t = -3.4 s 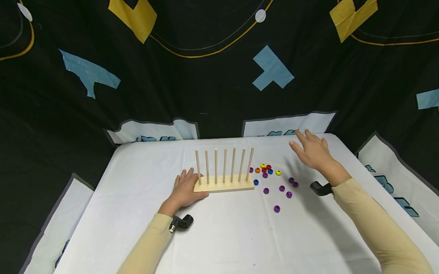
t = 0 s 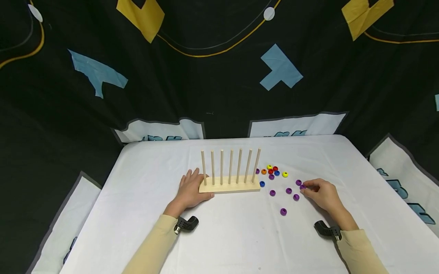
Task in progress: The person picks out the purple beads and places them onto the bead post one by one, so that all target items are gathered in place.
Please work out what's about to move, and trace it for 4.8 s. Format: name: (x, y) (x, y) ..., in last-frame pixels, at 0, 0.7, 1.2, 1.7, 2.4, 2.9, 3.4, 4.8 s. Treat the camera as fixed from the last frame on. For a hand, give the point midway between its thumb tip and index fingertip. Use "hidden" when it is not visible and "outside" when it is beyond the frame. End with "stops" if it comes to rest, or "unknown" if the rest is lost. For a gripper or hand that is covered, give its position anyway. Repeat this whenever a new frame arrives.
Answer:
purple bead: (303, 186) (304, 185) (304, 185) (305, 184) (302, 181) (292, 169) (280, 152) (259, 147)
right hand: (297, 188) (299, 185) (298, 185) (297, 185) (295, 181) (286, 169) (274, 153) (254, 147)

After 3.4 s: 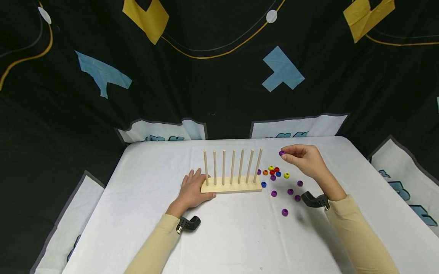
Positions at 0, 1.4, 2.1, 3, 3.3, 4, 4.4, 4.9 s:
purple bead: (282, 153) (261, 147) (260, 151) (254, 181) stops
right hand: (275, 153) (255, 148) (256, 149) (258, 150) (259, 151) (273, 162) (287, 168) (293, 173)

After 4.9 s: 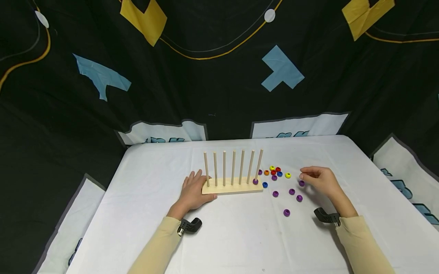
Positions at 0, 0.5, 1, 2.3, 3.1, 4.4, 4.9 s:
purple bead: (302, 183) (302, 183) (301, 183) (301, 181) (301, 179) (289, 158) (280, 148)
right hand: (294, 172) (296, 176) (294, 181) (294, 181) (294, 179) (281, 158) (273, 148)

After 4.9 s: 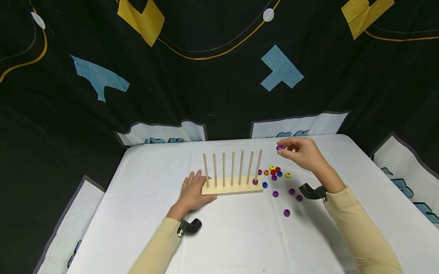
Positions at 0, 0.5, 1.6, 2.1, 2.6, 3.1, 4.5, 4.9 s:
purple bead: (279, 148) (270, 144) (262, 149) (256, 180) stops
right hand: (272, 148) (263, 145) (255, 150) (255, 151) (256, 150) (258, 151) (269, 166) (269, 170)

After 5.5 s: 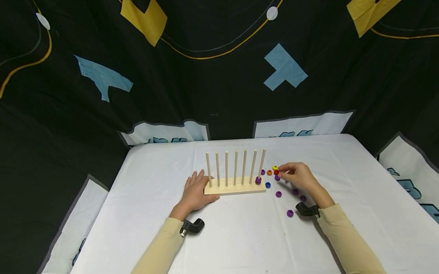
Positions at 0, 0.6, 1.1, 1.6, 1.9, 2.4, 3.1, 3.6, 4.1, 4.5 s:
purple bead: (277, 178) (277, 178) (276, 179) (277, 179) (277, 179) (276, 178) (277, 177) (277, 177) (276, 175) (274, 168)

